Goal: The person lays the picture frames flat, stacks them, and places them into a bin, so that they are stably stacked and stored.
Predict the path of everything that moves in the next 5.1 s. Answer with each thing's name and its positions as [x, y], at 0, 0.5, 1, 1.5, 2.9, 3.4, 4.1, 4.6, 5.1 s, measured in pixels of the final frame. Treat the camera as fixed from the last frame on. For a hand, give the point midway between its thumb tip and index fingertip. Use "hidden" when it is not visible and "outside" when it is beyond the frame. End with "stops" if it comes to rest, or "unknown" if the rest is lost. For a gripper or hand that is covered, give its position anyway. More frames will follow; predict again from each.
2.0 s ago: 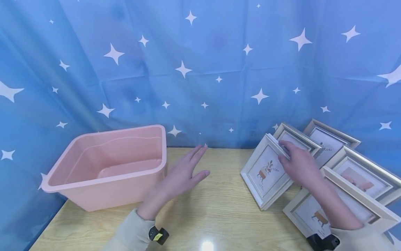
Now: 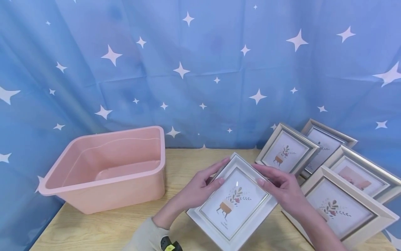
white picture frame with deer print: [233, 202] [232, 202] [233, 197] [235, 194] [222, 203] [221, 203] [221, 201] [222, 202] [218, 202]
left hand: [232, 169] [231, 170] [223, 172] [213, 179] [210, 179] [210, 181] stops
right hand: [260, 173] [259, 175] [262, 171] [266, 173] [255, 208] [253, 207] [254, 204] [260, 195] [317, 169]

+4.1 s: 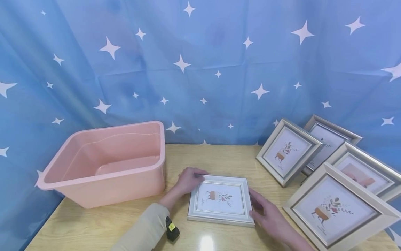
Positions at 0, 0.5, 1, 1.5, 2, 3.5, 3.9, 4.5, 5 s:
cream picture frame with deer print: [333, 207] [333, 207] [333, 207] [333, 207] [333, 208] [255, 199] [240, 204] [237, 201] [241, 199]
right hand: [255, 200] [261, 192] [320, 167] [353, 164] [349, 177] [286, 175] [270, 177] [268, 175] [272, 175]

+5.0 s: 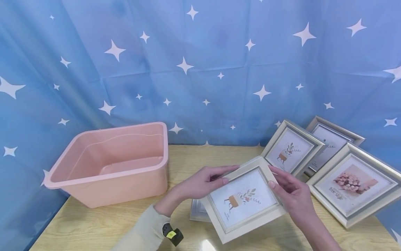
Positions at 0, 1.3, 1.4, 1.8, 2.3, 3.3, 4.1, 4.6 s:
cream picture frame with deer print: [243, 199] [228, 196] [225, 196] [223, 196] [223, 196] [223, 196] [201, 212] [201, 212]
left hand: [239, 173] [217, 172] [216, 172] stops
right hand: [274, 175] [260, 189] [259, 192] [256, 193] [255, 194] [258, 192] [314, 132] [309, 131]

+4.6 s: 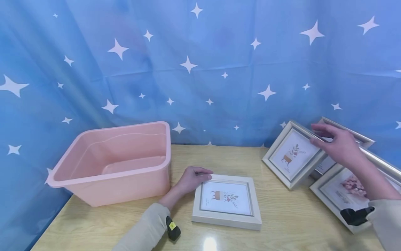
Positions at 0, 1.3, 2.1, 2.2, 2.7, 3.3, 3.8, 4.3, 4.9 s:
silver picture frame with deer print: [295, 153] [281, 160] [244, 194] [242, 194] [241, 194] [241, 195] [239, 193] [238, 184] [231, 187]
left hand: [217, 175] [220, 159] [239, 156] [241, 158] [241, 160] [239, 163] [234, 166] [220, 168] [215, 164]
right hand: [316, 132] [317, 145] [277, 170] [274, 170] [274, 169] [273, 170] [272, 170] [273, 168] [267, 187]

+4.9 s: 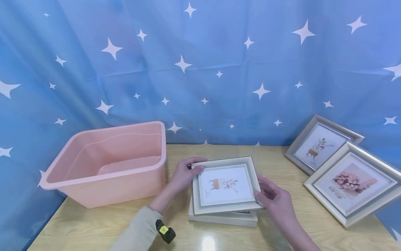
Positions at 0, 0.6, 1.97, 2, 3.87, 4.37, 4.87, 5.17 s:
silver picture frame with deer print: [226, 185] [222, 188] [221, 191] stops
right hand: [261, 184] [258, 193] stops

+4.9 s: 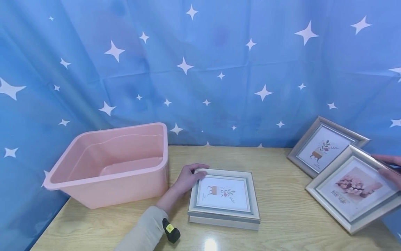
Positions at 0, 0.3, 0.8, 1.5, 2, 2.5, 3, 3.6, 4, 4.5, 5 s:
silver picture frame with pink flower print: [357, 187] [351, 190] [332, 175] [279, 180] [259, 182] [256, 178] [254, 175] [255, 165] [252, 165] [245, 167] [234, 176]
left hand: [212, 170] [211, 167] [212, 153] [242, 146] [257, 148] [253, 149] [249, 151] [233, 153] [229, 153] [221, 149] [214, 152]
right hand: [383, 157] [379, 161] [373, 150] [313, 153] [291, 152] [287, 148] [286, 146] [291, 143] [290, 147] [284, 154] [271, 170]

